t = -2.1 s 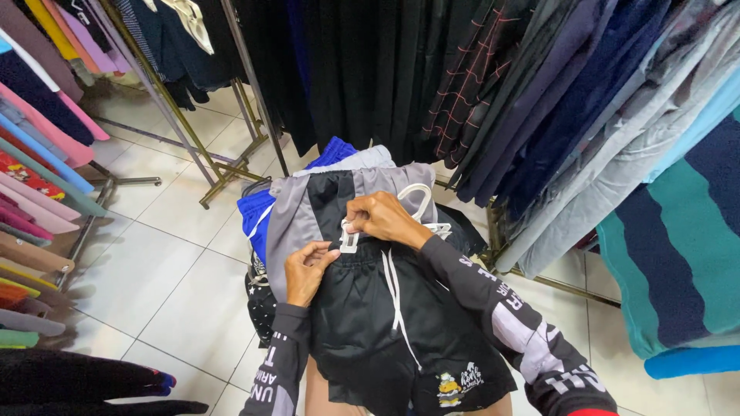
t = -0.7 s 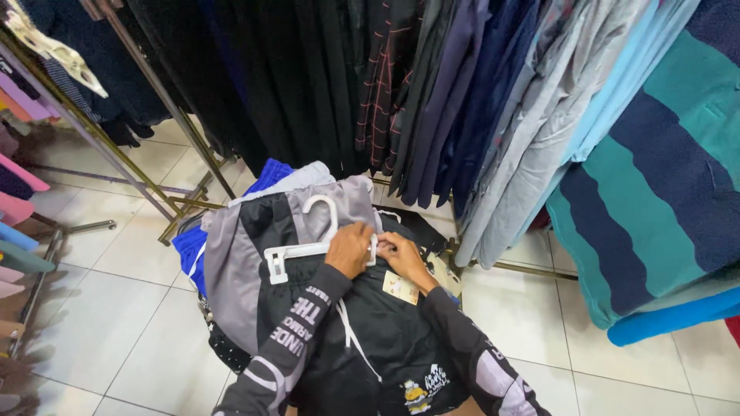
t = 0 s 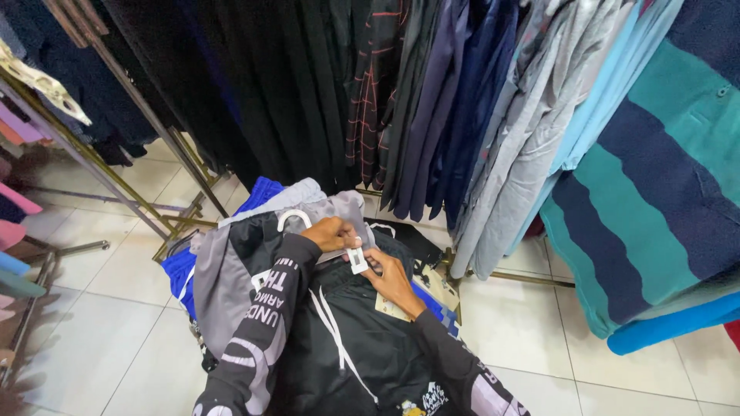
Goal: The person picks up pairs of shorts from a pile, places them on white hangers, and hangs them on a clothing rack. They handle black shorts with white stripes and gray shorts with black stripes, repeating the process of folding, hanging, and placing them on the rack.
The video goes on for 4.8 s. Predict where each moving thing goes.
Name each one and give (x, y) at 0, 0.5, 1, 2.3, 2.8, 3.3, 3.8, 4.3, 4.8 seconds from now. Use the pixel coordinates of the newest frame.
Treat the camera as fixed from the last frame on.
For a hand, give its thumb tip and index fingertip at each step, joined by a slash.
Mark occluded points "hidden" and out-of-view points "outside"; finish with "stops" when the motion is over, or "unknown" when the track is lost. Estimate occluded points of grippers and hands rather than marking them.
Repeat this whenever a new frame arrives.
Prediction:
black drawstring shorts with cartoon print: (353, 347) (350, 345) (351, 348) (358, 363) (345, 343) (339, 344) (327, 355) (329, 349) (338, 353)
white clip hanger: (303, 235) (314, 246) (312, 249) (322, 267) (334, 227) (326, 227) (332, 225) (317, 223) (318, 235)
left hand: (355, 244)/(352, 244) (351, 237)/(349, 236) (350, 240)/(347, 239) (312, 286)/(303, 280) (319, 244)/(315, 226) (310, 244)/(305, 228) (313, 243)/(310, 228) (301, 244)/(297, 229) (299, 254)/(296, 240)
right hand: (358, 272)/(359, 260) (368, 273)/(367, 264) (367, 269)/(367, 259) (367, 260)/(367, 247) outside (381, 360)/(346, 349) (306, 315)/(288, 298) (329, 326)/(313, 296) (364, 277)/(370, 235)

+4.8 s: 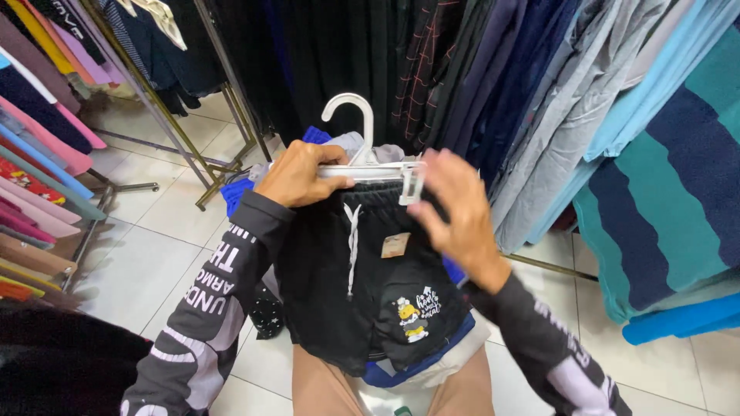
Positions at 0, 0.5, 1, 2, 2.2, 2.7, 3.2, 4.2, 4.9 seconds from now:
black drawstring shorts with cartoon print: (370, 277) (379, 243) (331, 161) (269, 192) (275, 159) (249, 244) (184, 261) (79, 270) (90, 314)
white clip hanger: (364, 170) (388, 121) (315, 31) (201, 57) (163, 22) (100, 36) (117, 107) outside outside
left hand: (346, 184)/(343, 172) (377, 126)/(379, 108) (299, 42)/(311, 31) (176, 72)/(191, 52) (141, 36)/(153, 7) (169, 54)/(54, 8) (175, 118)/(119, 89) (160, 217)/(58, 220) (298, 236)/(291, 211)
right hand: (405, 206)/(416, 167) (423, 152)/(430, 136) (318, 289)/(295, 265) (356, 256)/(343, 241) (344, 198)/(330, 165) (233, 134)/(219, 90) (191, 147)/(188, 126) outside (216, 190)/(202, 145)

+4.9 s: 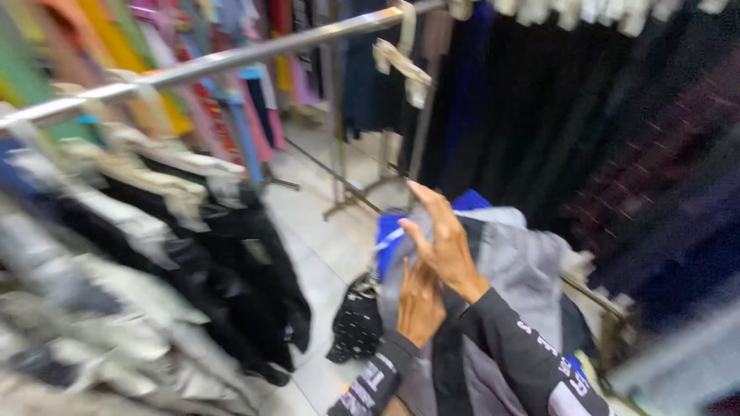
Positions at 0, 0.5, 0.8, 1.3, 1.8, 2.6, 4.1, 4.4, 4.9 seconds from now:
gray shorts with black stripe: (486, 300) (486, 300) (486, 300) (474, 325) (509, 343) (548, 410) (494, 367) (484, 366) (526, 398)
left hand: (437, 287)/(441, 261) (452, 298)/(452, 269) (423, 260)/(417, 248) (410, 239)/(402, 242) (438, 259)/(431, 252) (455, 256)/(451, 235) (451, 269)/(454, 242) (449, 266)/(443, 255) (461, 331)/(465, 308)
right hand: (402, 225)/(412, 185) (490, 337)/(498, 308) (531, 340)/(534, 325) (534, 286)/(544, 273) (576, 293)/(586, 278) (612, 283)/(627, 268) (547, 300)/(553, 281) (536, 293)/(544, 282) (633, 346)/(632, 322)

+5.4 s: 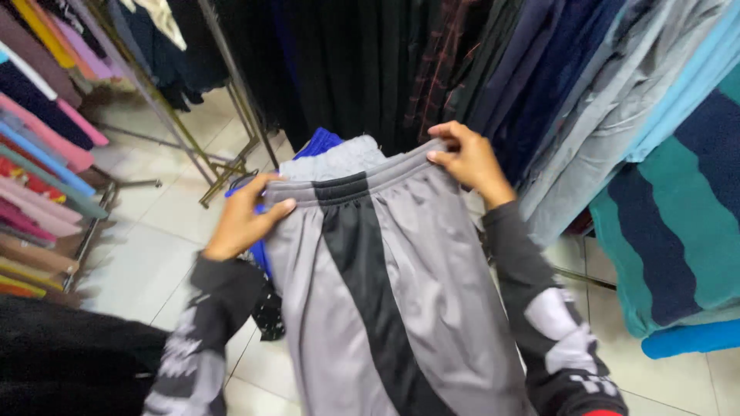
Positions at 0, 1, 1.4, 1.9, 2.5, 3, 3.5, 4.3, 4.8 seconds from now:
left hand: (290, 206)/(284, 182) (367, 214)/(364, 196) (378, 197)/(373, 174) (397, 195)/(399, 183) (396, 177)/(386, 175) (388, 216)/(398, 206) (388, 222)/(399, 206) (344, 218)/(355, 213) (300, 226)/(322, 212)
right hand: (434, 158)/(433, 132) (381, 275)/(379, 259) (364, 242)/(371, 218) (438, 313)/(448, 287) (449, 265)/(454, 269) (402, 230)/(404, 212) (421, 277)/(437, 258) (383, 355)/(369, 330) (322, 327)/(303, 303)

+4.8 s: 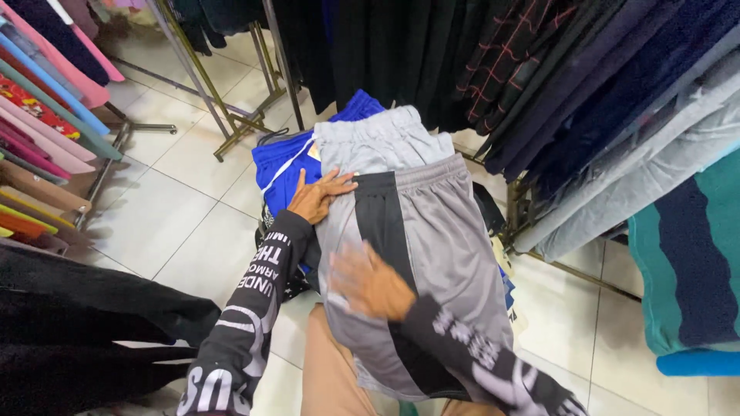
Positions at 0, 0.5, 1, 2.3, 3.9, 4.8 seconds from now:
left hand: (330, 197)/(354, 186) (387, 202)/(396, 193) (392, 193)/(391, 169) (437, 174)/(425, 163) (371, 201)/(358, 167) outside
right hand: (345, 305)/(328, 279) (380, 236)/(378, 222) (406, 302)/(401, 272) (418, 231)/(430, 205) (377, 213)/(383, 180) unknown

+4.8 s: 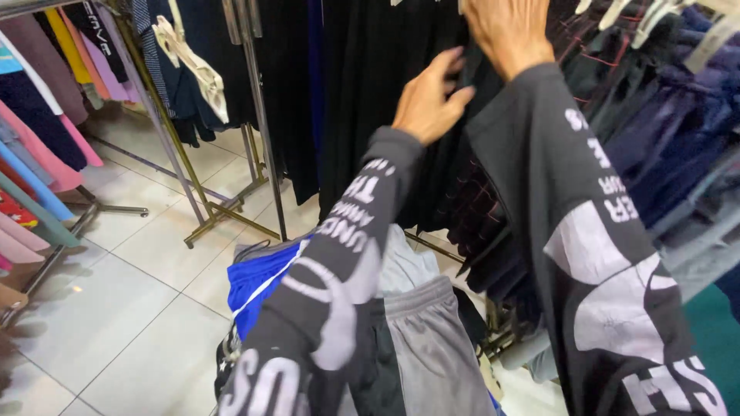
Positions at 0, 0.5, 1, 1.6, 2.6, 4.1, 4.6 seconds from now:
gray shorts with black stripe: (410, 358) (410, 358) (410, 358) (410, 358) outside outside outside
translucent gray clip hanger: hidden hidden (572, 61) (365, 321) (394, 311) (406, 307) (405, 312)
left hand: (466, 97)/(455, 53) (495, 65)/(484, 12) (444, 175)/(447, 144) (328, 343)/(327, 319) (323, 327)/(316, 309) (330, 340)/(329, 324) (335, 342)/(331, 328)

